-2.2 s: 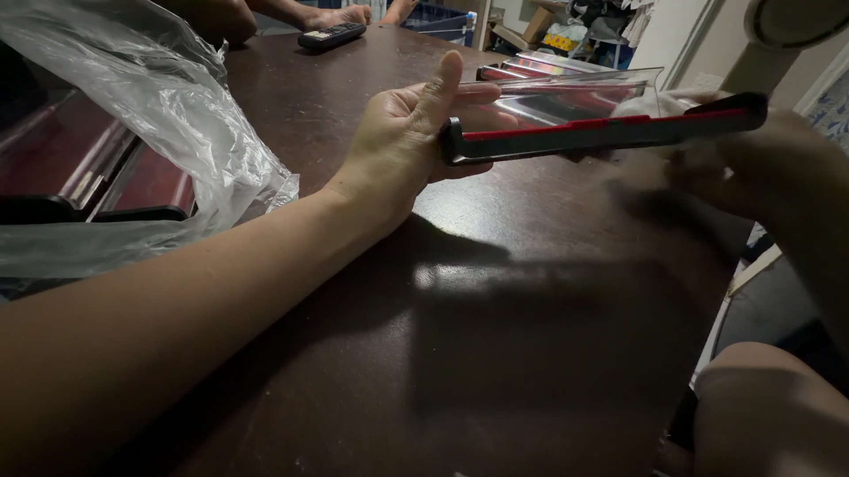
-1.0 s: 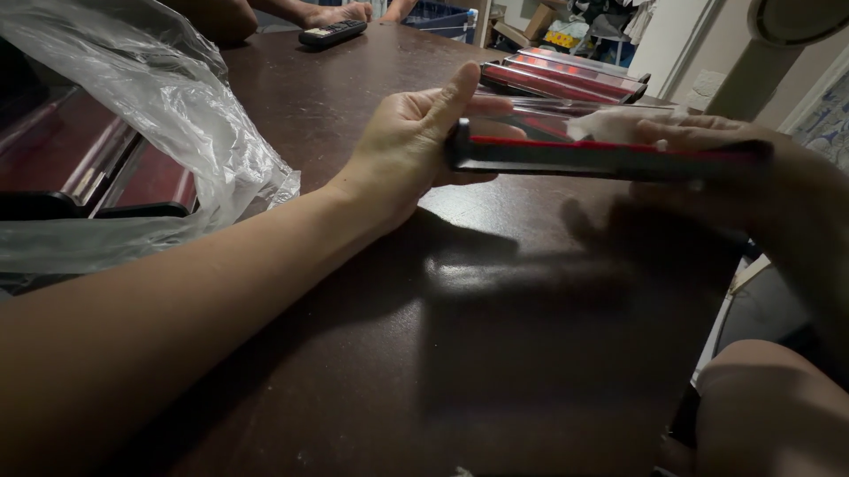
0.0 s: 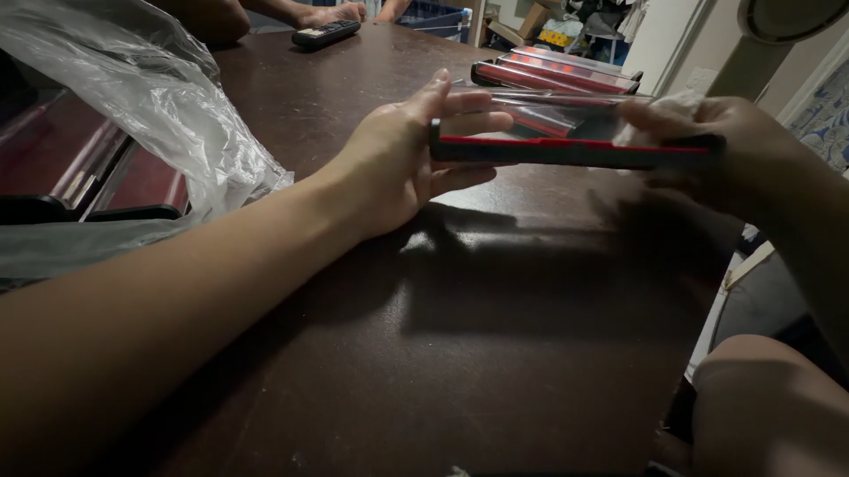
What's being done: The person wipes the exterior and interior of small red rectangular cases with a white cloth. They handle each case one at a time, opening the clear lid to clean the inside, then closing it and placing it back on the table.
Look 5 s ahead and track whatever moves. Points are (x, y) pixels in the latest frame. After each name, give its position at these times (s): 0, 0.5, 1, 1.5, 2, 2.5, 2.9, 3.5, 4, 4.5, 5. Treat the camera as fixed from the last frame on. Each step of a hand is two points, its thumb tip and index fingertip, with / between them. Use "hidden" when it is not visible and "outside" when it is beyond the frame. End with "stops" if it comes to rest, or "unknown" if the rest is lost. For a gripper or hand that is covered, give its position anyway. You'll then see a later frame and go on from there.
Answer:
red and black case with clear lid: (573, 138) (569, 143) (571, 138) (546, 155) (537, 156) (540, 136) (544, 144) (542, 155) (542, 150) (551, 142) (551, 160)
white cloth: (659, 117) (621, 134) (633, 128) (613, 150) (617, 148) (666, 114) (638, 119) (666, 123) (606, 137) (552, 117) (634, 121)
left hand: (437, 74)/(487, 98) (443, 72)/(487, 99) (433, 76)/(486, 97) (426, 80)/(483, 98) (419, 82)/(472, 99) (411, 86)/(468, 98) (417, 84)/(474, 99) (421, 84)/(477, 104) (421, 82)/(479, 102) (425, 84)/(481, 102) (431, 90)/(478, 110)
right hand: (645, 123)/(645, 158) (680, 135)/(625, 127) (630, 123)/(618, 131) (610, 136)/(601, 145) (635, 153)/(637, 159) (679, 113)/(661, 116) (617, 139)/(596, 140) (635, 134)/(621, 152) (637, 124)/(626, 121) (648, 143)/(637, 99) (660, 103)/(652, 100)

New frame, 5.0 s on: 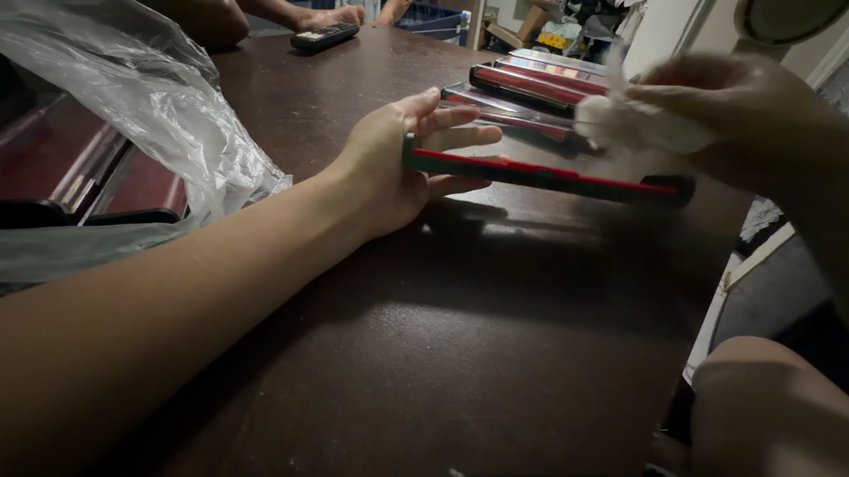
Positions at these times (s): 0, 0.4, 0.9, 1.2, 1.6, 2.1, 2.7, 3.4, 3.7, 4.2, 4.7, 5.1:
red and black case with clear lid: (547, 163) (548, 179) (550, 144) (553, 166) (555, 173) stops
white cloth: (629, 125) (551, 146) (658, 102) (604, 140) (582, 143) (577, 132) (574, 152) (571, 153) (573, 156) (581, 140) (564, 146) (599, 126)
left hand: (428, 94)/(474, 114) (438, 93)/(484, 120) (424, 94)/(473, 112) (437, 95)/(486, 119) stops
right hand: (654, 106)/(647, 103) (557, 123)/(558, 120) (684, 65)/(677, 68) (609, 103)/(592, 114) (550, 142)/(554, 130) (576, 98)/(566, 103) (556, 142)/(550, 134) (546, 140)/(554, 141) (545, 134)/(550, 143) (570, 106)/(569, 115) (564, 130)/(560, 121) (612, 95)/(603, 102)

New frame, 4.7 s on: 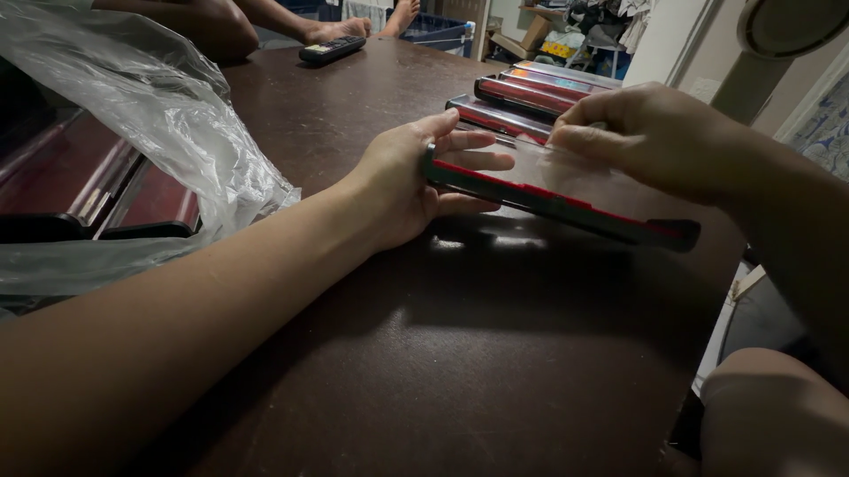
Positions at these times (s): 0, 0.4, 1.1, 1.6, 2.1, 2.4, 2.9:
red and black case with clear lid: (561, 191) (559, 187) (559, 185) (560, 185) (559, 184) (558, 174) (555, 181)
white cloth: (565, 159) (600, 139) (601, 151) (598, 153) (603, 144) (672, 124) (599, 163)
right hand: (565, 144)/(562, 134) (612, 108)/(604, 115) (570, 150)/(564, 141) (578, 133)/(576, 130) (592, 118)/(587, 119) (690, 97)/(698, 72) (625, 187)/(620, 192)

